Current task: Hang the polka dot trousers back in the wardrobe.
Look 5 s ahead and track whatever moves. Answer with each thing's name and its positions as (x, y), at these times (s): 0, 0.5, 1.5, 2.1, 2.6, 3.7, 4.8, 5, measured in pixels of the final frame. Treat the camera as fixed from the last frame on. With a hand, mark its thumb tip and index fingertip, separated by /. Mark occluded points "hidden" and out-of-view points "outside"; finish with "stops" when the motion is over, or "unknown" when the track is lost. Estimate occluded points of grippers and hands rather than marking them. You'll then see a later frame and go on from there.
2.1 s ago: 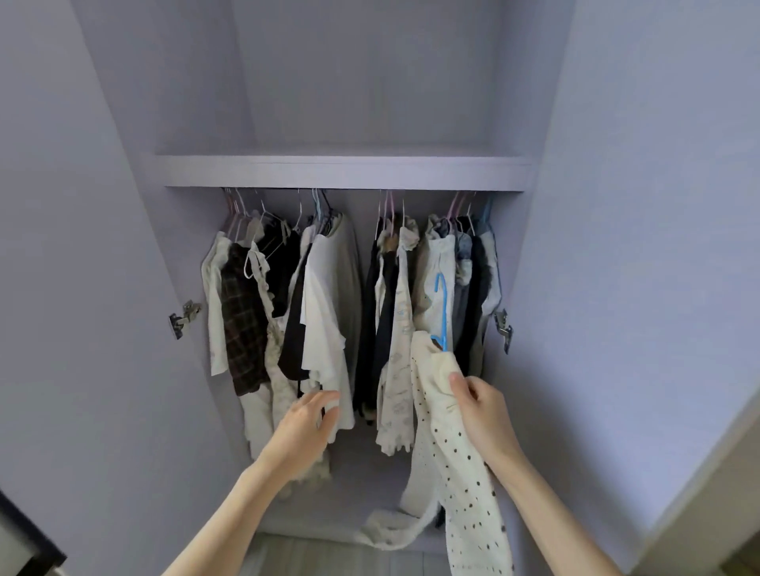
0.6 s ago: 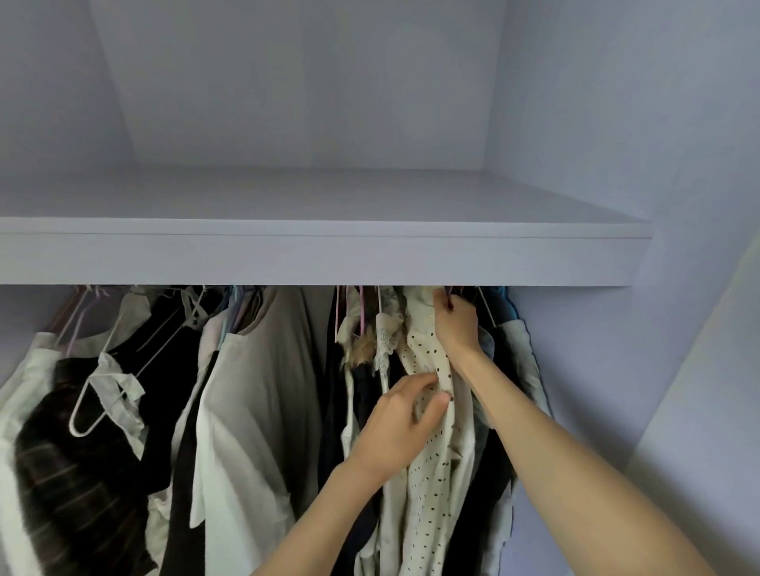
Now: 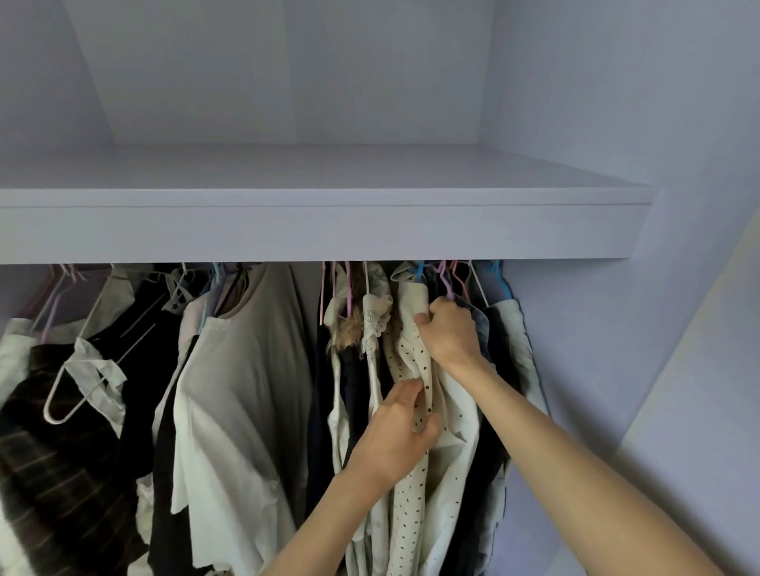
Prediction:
cream polka dot trousers on blue hanger: (412, 433) (421, 443) (446, 433) (451, 430) (440, 448) (431, 390) stops
left hand: (436, 406)/(427, 385) (450, 402)/(431, 355) (459, 297)/(443, 285) (487, 300)/(470, 293) (424, 329)/(433, 294) (321, 373)/(312, 340) (196, 397)/(193, 352) (220, 391)/(214, 346)
right hand: (420, 308)/(429, 320) (435, 300)/(440, 272) (465, 351)/(489, 318) (500, 376)/(503, 331) (459, 356)/(460, 331) (330, 338)/(343, 310) (206, 332)/(216, 304) (230, 330)/(239, 309)

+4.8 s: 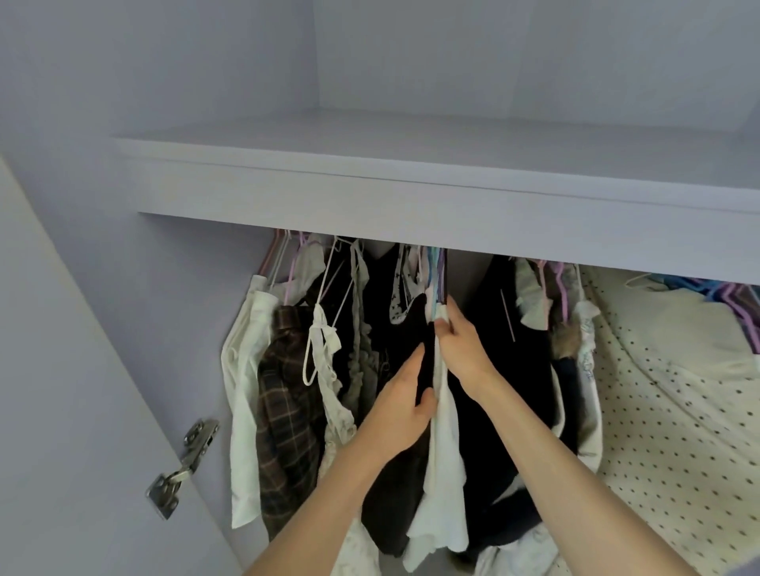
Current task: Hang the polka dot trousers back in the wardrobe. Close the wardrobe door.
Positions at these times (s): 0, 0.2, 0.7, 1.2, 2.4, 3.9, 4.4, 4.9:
left hand: (434, 386)/(424, 337) (461, 385)/(448, 335) (464, 390)/(454, 343) (294, 347)/(270, 314) (260, 358)/(248, 322) unknown
right hand: (438, 318)/(439, 289) (461, 320)/(459, 297) (469, 321)/(475, 297) (332, 278)/(354, 264) (283, 285)/(300, 258) unknown

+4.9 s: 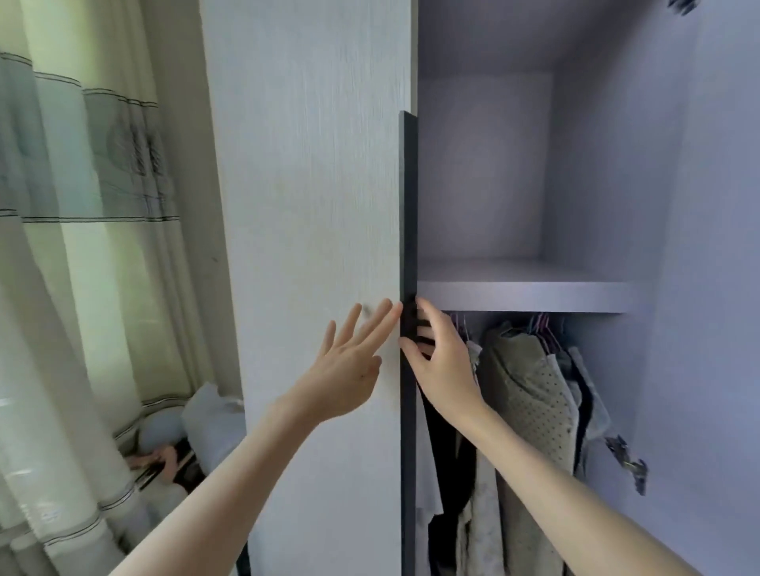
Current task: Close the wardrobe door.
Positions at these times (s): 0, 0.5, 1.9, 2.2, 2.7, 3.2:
wardrobe door with long black handle: (318, 285) (342, 256) (560, 362) stops
plain wardrobe door without handle: (712, 297) (712, 297) (712, 297) (715, 330) (652, 330) (543, 321)
left hand: (373, 352)/(399, 302) (405, 350)/(417, 301) (726, 454)/(757, 395) outside outside (554, 424)/(512, 350)
right hand: (398, 336)/(411, 293) (433, 314)/(445, 269) outside outside outside (593, 404)/(566, 354)

